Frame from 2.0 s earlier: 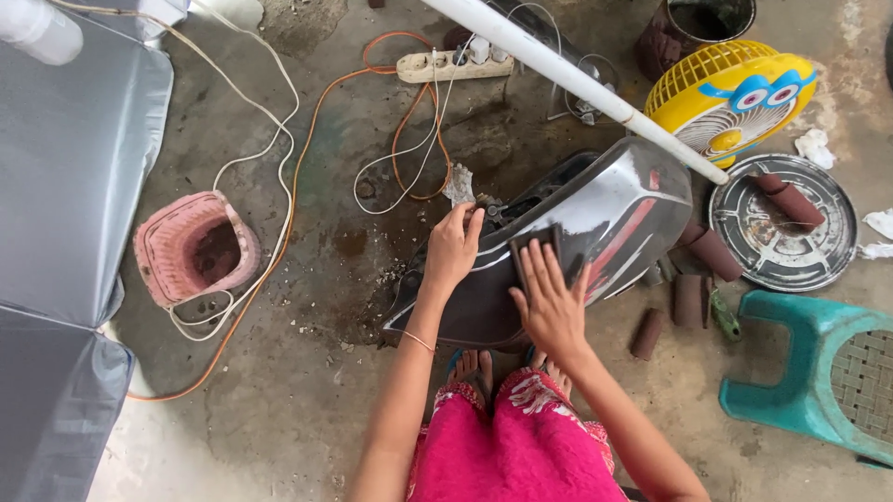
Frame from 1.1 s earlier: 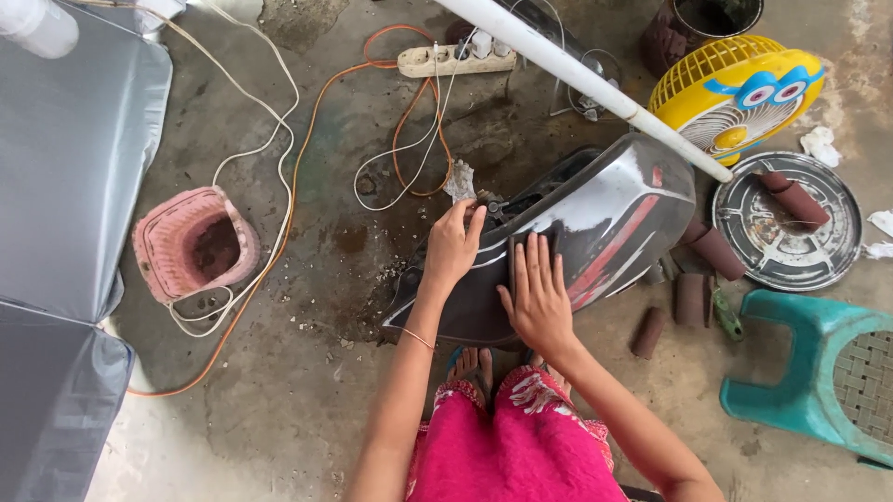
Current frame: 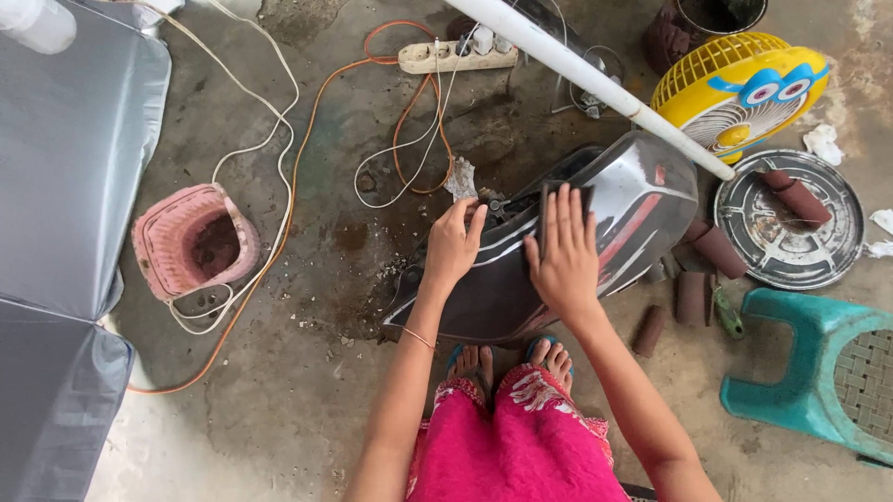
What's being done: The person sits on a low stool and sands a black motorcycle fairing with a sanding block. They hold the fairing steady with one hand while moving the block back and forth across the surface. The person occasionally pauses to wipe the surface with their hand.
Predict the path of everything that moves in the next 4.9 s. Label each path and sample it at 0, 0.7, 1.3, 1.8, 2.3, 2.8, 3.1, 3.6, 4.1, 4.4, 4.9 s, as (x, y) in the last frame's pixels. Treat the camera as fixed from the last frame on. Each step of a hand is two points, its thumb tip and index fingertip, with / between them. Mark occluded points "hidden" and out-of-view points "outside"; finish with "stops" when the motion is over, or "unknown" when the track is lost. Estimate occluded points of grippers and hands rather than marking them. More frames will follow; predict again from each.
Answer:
dark sanding block: (565, 206) (557, 222) (518, 262) (543, 232) (567, 215) (513, 269) (558, 216) (509, 268) (559, 217) (510, 272) (560, 215)
right hand: (522, 238)/(547, 196) (517, 254)/(540, 209) (487, 295)/(502, 251) (505, 260)/(526, 220) (521, 244)/(552, 201) (486, 296)/(497, 257) (521, 245)/(538, 205) (486, 298)/(495, 258) (519, 244)/(540, 205) (484, 302)/(495, 261) (518, 244)/(541, 203)

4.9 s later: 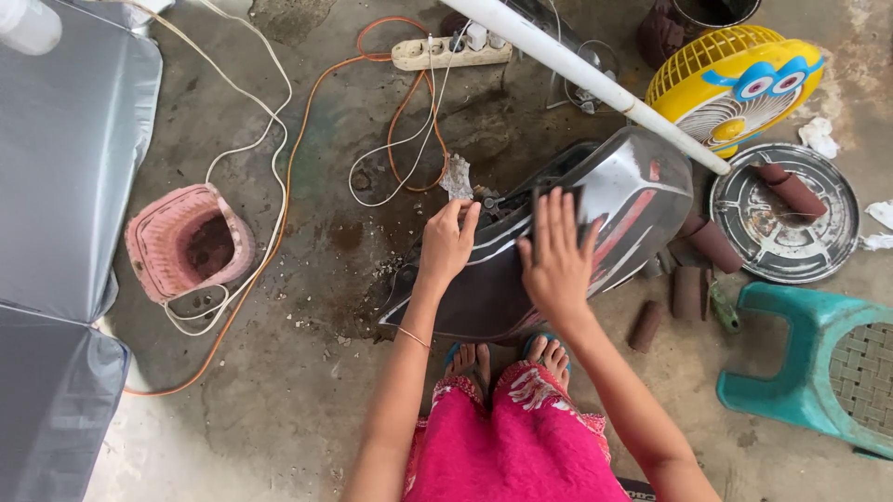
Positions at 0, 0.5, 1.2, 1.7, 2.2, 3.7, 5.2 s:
dark sanding block: (557, 211) (529, 240) (527, 250) (524, 244) (586, 198) (557, 218) (522, 255)
right hand: (515, 240)/(537, 199) (500, 269)/(514, 228) (496, 279)/(513, 237) (490, 272)/(508, 232) (539, 223)/(565, 183) (520, 247)/(541, 206) (497, 286)/(506, 245)

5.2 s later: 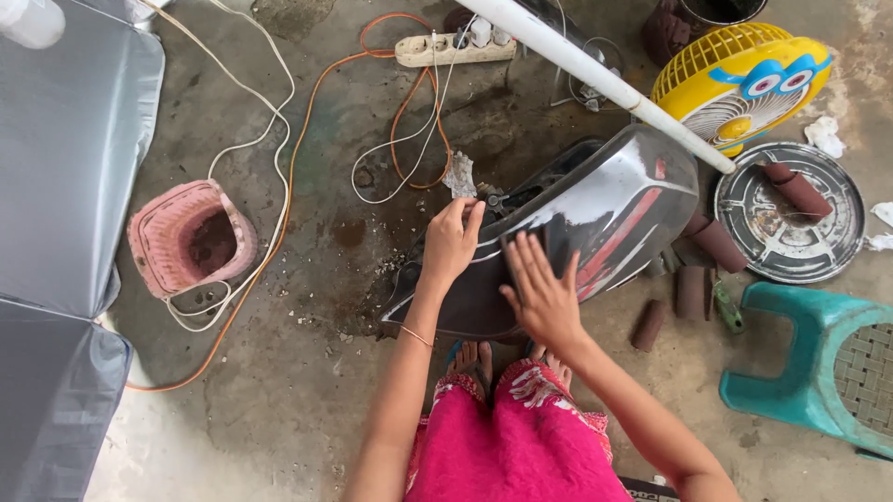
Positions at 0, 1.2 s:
dark sanding block: (525, 252) (550, 219)
right hand: (500, 284)/(509, 243) (513, 247)/(533, 206)

